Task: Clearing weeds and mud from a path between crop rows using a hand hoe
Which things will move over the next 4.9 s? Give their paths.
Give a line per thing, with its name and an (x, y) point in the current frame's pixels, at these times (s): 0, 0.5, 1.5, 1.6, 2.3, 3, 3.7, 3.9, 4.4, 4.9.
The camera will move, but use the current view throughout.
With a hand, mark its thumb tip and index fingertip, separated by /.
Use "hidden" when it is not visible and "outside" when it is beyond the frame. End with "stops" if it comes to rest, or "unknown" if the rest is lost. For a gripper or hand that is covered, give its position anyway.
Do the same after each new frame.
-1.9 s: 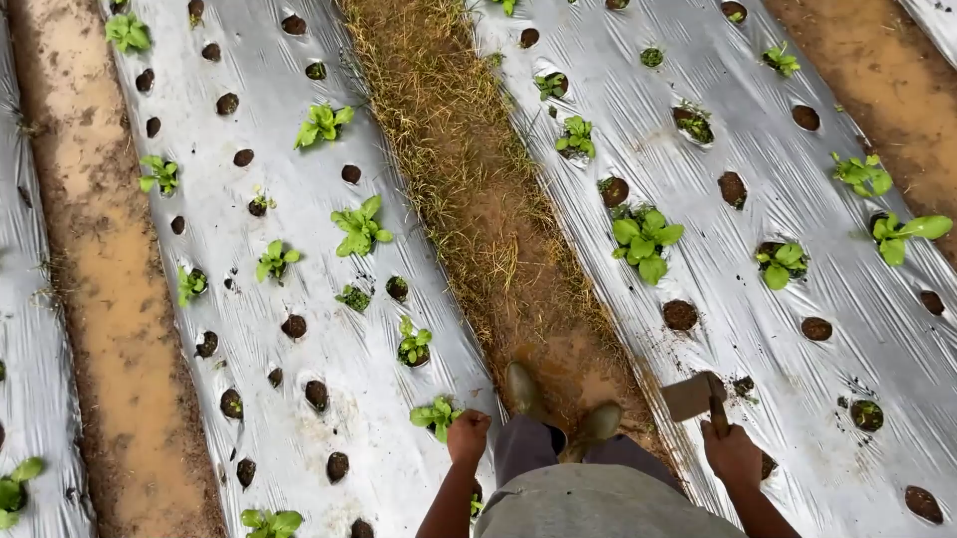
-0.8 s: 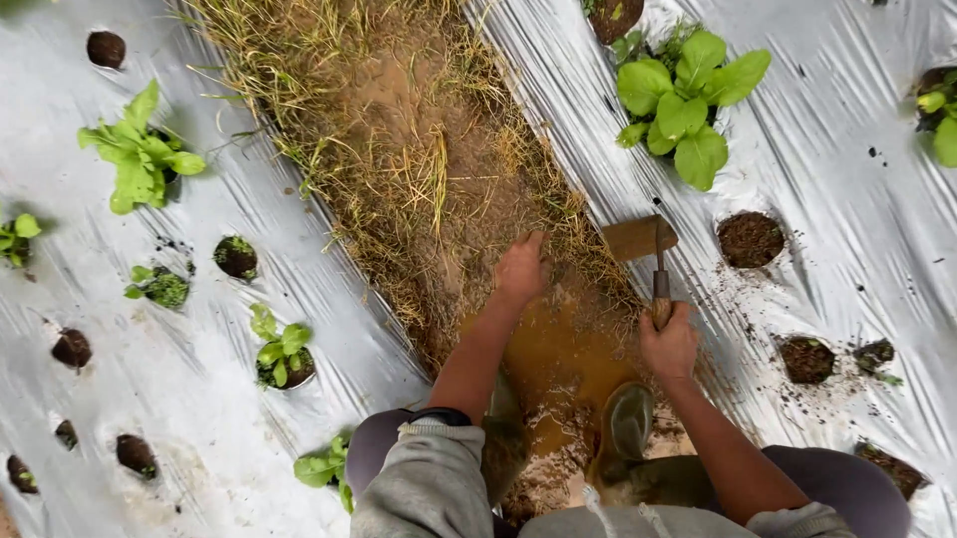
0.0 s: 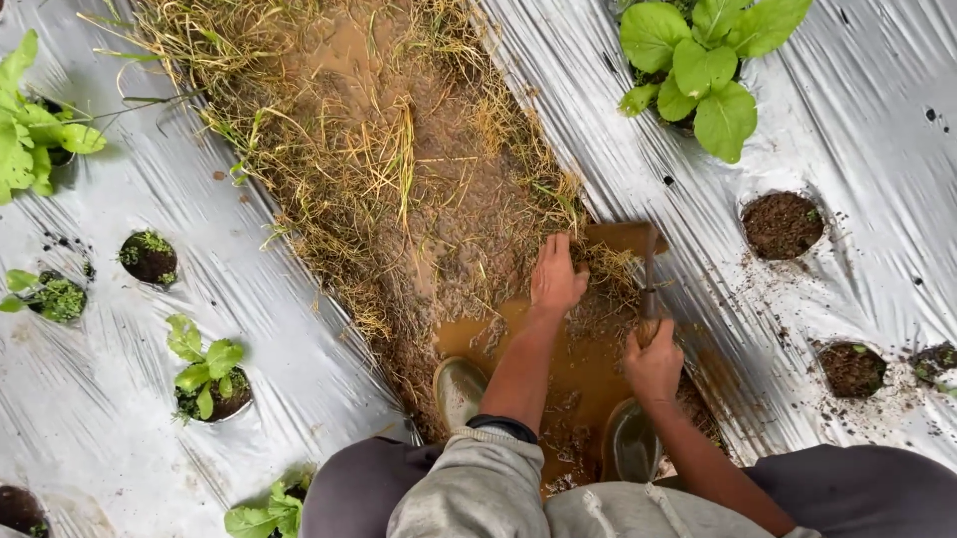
hand hoe with wooden handle: (646, 271) (657, 282) (650, 314) (669, 317) (637, 259) (646, 258) (628, 300) (618, 316) (628, 259) (643, 241)
clump of muddy dry weeds: (603, 266) (618, 270) (601, 296) (607, 300) (581, 290) (579, 299) (566, 303) (560, 305) (522, 289) (551, 216)
left hand: (580, 268)/(572, 243) (613, 286)/(602, 245) (579, 295)/(580, 280) (578, 293)/(578, 275) (559, 284)/(556, 276) (560, 291)/(553, 285) (556, 297)/(549, 284) (549, 298)/(542, 282) (508, 279)/(507, 275) (549, 236)/(554, 223)
right hand: (632, 335)/(646, 330) (638, 345)/(653, 339) (618, 368)/(633, 362) (627, 370)/(639, 368) (615, 319)/(623, 317) (610, 317)/(618, 314) (603, 357)/(606, 353) (583, 372)/(585, 375) (595, 315)/(601, 312) (611, 304)/(618, 307)

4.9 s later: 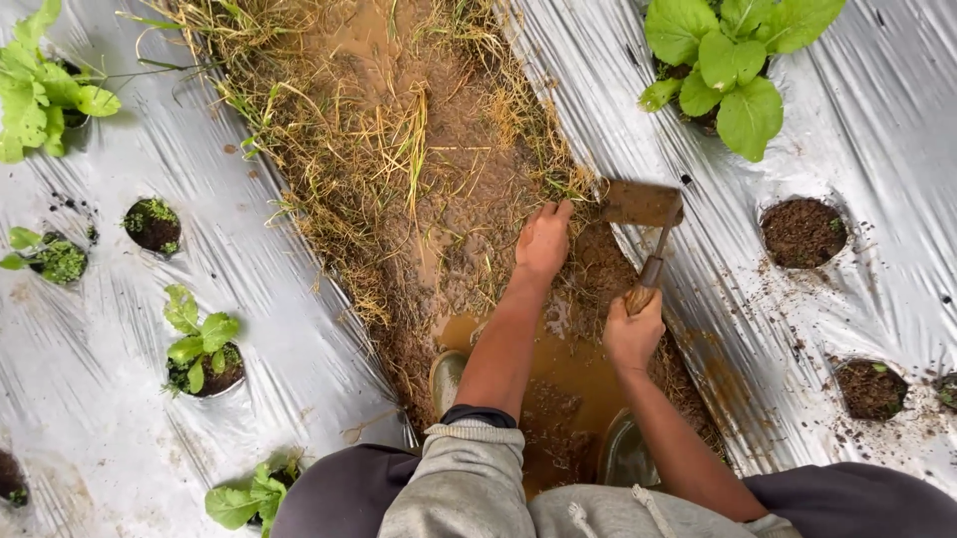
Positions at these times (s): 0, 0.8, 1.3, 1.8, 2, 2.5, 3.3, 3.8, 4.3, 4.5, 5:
hand hoe with wooden handle: (658, 239) (642, 242) (637, 218) (621, 199) (614, 242) (622, 217) (621, 233) (605, 254) (600, 286) (604, 273) (579, 310)
clump of muddy dry weeds: (565, 194) (563, 207) (554, 214) (552, 221) (549, 220) (541, 230) (529, 244) (516, 259) (510, 263) (508, 267) (508, 275)
left hand: (560, 232)/(566, 219) (553, 238)/(560, 231) (545, 242)/(549, 233) (544, 244)/(543, 237) (542, 247)/(540, 237) (534, 257)/(532, 250) (518, 264)/(518, 257) (497, 277)/(498, 273) (496, 282)/(498, 274) (493, 285)/(496, 277) (488, 286)/(486, 285)
right hand: (620, 302)/(628, 306) (610, 307)/(619, 308) (602, 282)/(609, 280) (594, 259)/(601, 257) (594, 302)/(598, 299) (593, 278)/(599, 277) (592, 288)/(592, 290) (581, 299)/(578, 305) (570, 341)/(569, 342) (578, 324)/(577, 323) (545, 367)/(546, 367)

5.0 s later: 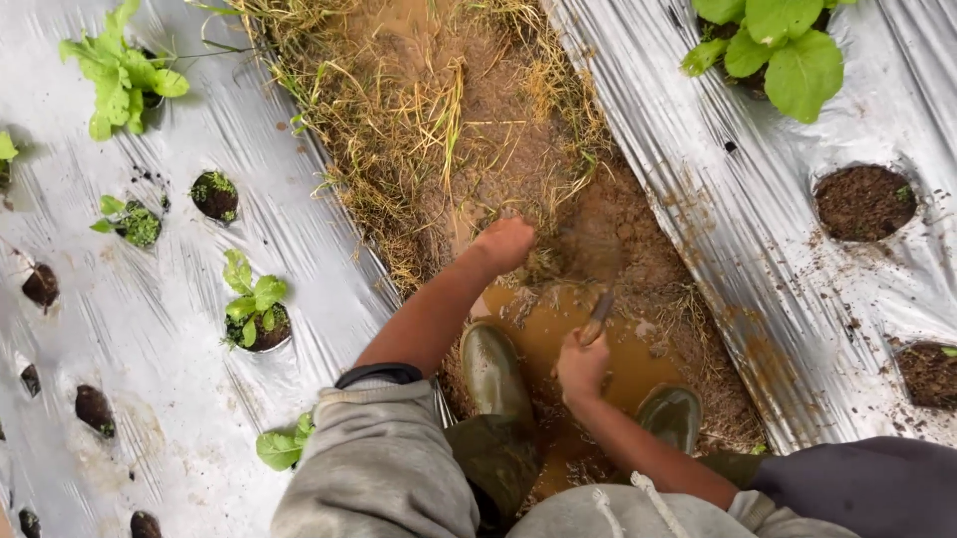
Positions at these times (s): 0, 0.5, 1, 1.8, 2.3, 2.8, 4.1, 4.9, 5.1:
hand hoe with wooden handle: (609, 279) (621, 224) (609, 193) (596, 197) (569, 289) (600, 256) (559, 257) (558, 227) (568, 194)
clump of muddy dry weeds: (538, 247) (505, 237) (503, 237) (506, 247) (526, 274) (510, 260) stops
left hand: (518, 257)/(516, 256) (485, 265)/(490, 261) (492, 280)/(496, 268) (506, 288)/(517, 289) (509, 291)/(530, 278) (500, 298)/(518, 280) (478, 285)/(485, 279) (489, 292)/(491, 282) (492, 297)/(491, 281)
right hand: (572, 336)/(573, 336) (597, 276)/(598, 272) (599, 233)/(593, 247) (595, 231)/(584, 246) (568, 330)/(567, 343) (594, 301)/(586, 318) (558, 296)/(553, 311) (556, 269)/(553, 286) (568, 230)/(558, 246)

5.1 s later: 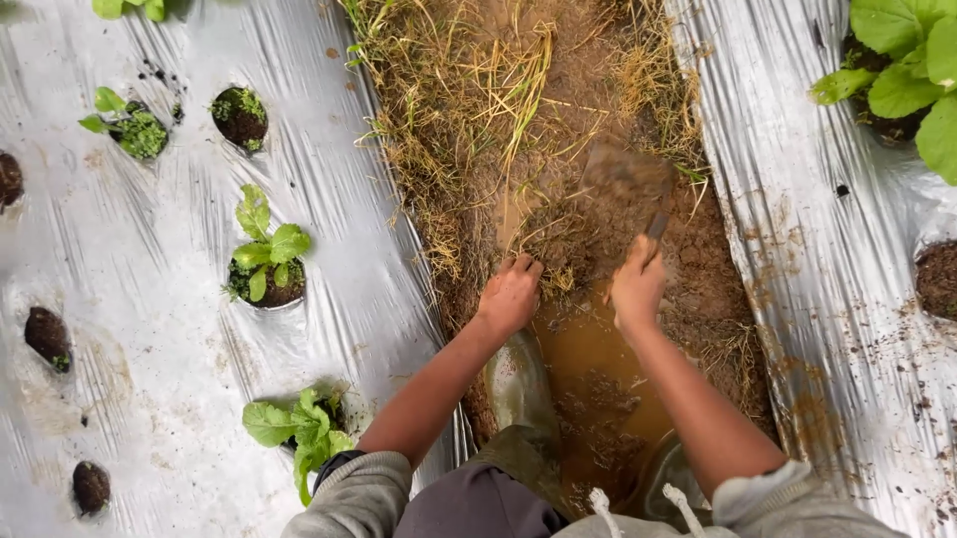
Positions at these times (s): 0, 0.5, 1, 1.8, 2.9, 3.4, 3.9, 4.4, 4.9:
hand hoe with wooden handle: (655, 203) (624, 197) (614, 213) (602, 228) (600, 287) (647, 274) (559, 246) (631, 168) (628, 156)
clump of muddy dry weeds: (553, 254) (549, 251) (550, 250) (553, 257) (571, 285) (574, 295) (509, 251) (521, 233) (523, 229)
left hand: (531, 295)/(534, 278) (533, 300)/(533, 275) (531, 294)/(531, 276) (535, 301)/(536, 284) (525, 297)/(558, 254) (526, 315)/(554, 289) (469, 269)/(487, 230) (484, 252)/(496, 221) (489, 256)/(496, 226)
right hand: (646, 242)/(627, 256) (618, 237)/(606, 253) (614, 254)/(606, 273) (602, 277)/(603, 290) (592, 335)/(596, 349) (636, 321)/(625, 334) (552, 294)/(545, 307) (621, 216)/(610, 226) (623, 198)/(611, 216)

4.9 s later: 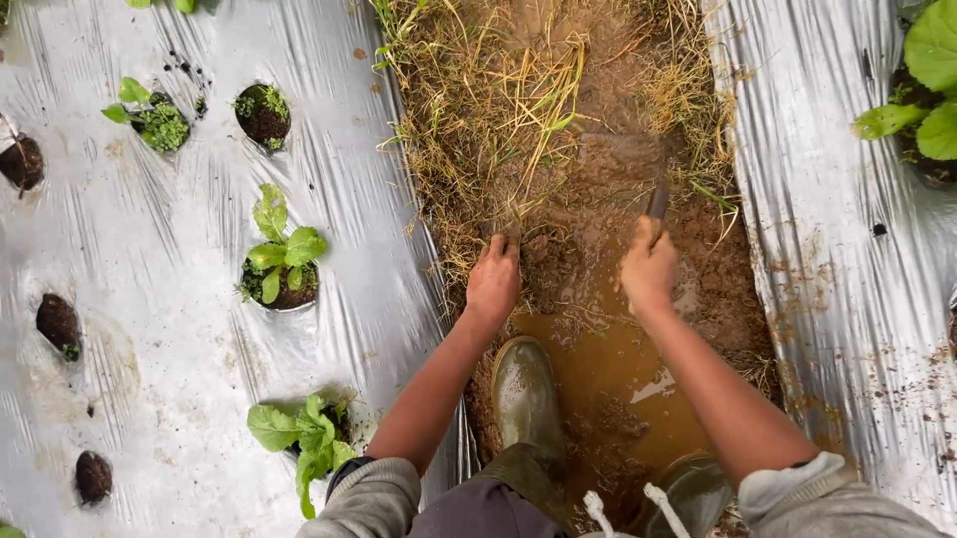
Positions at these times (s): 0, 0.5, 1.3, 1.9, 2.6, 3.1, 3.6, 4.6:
hand hoe with wooden handle: (655, 182) (679, 150) (657, 180) (652, 166) (635, 187) (632, 183) (618, 158) (602, 168)
right hand: (647, 224)/(633, 241) (665, 192)/(650, 203) (638, 227)/(623, 236) (642, 205)/(627, 219) (622, 233)/(607, 247) (624, 224)/(611, 242) (614, 199)/(600, 223) (607, 204)/(599, 229)

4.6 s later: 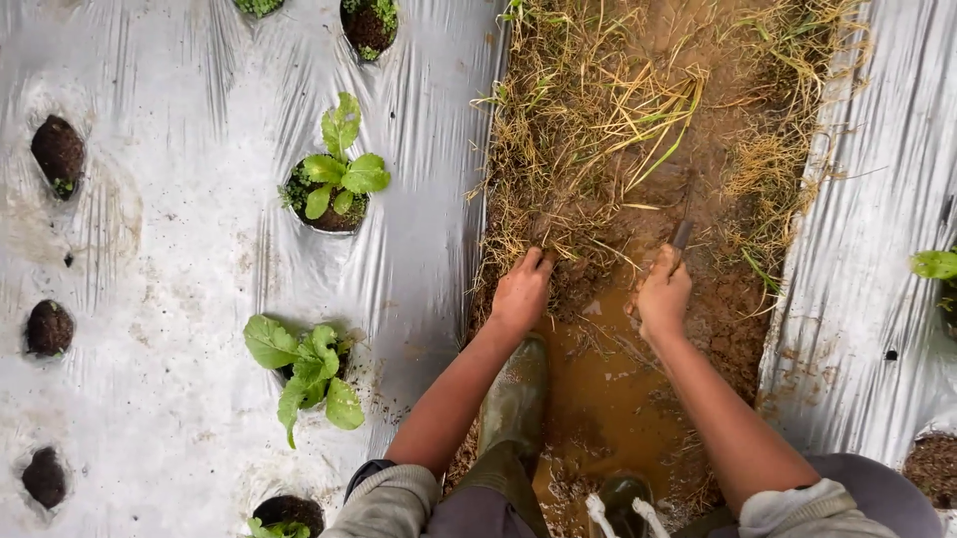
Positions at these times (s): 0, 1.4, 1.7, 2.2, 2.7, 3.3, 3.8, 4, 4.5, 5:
hand hoe with wooden handle: (682, 214) (669, 198) (680, 182) (675, 181) (665, 184) (686, 151) (649, 155) (653, 165) (624, 244) (683, 219)
left hand: (537, 282)/(552, 260) (537, 283)/(549, 261) (539, 282)/(553, 259) (537, 285)/(550, 260) (535, 283)/(550, 260) (534, 284)/(547, 259) (536, 285)/(549, 264) (536, 287)/(548, 263) (532, 286)/(550, 268) (539, 295)/(552, 279)
right hand: (672, 249)/(653, 268) (659, 237)/(636, 255) (670, 213)/(645, 231) (661, 215)/(637, 232) (649, 216)/(629, 233) (674, 186)/(651, 202) (644, 193)/(623, 212) (651, 203)/(632, 221) (619, 289)/(605, 306) (672, 253)/(649, 271)

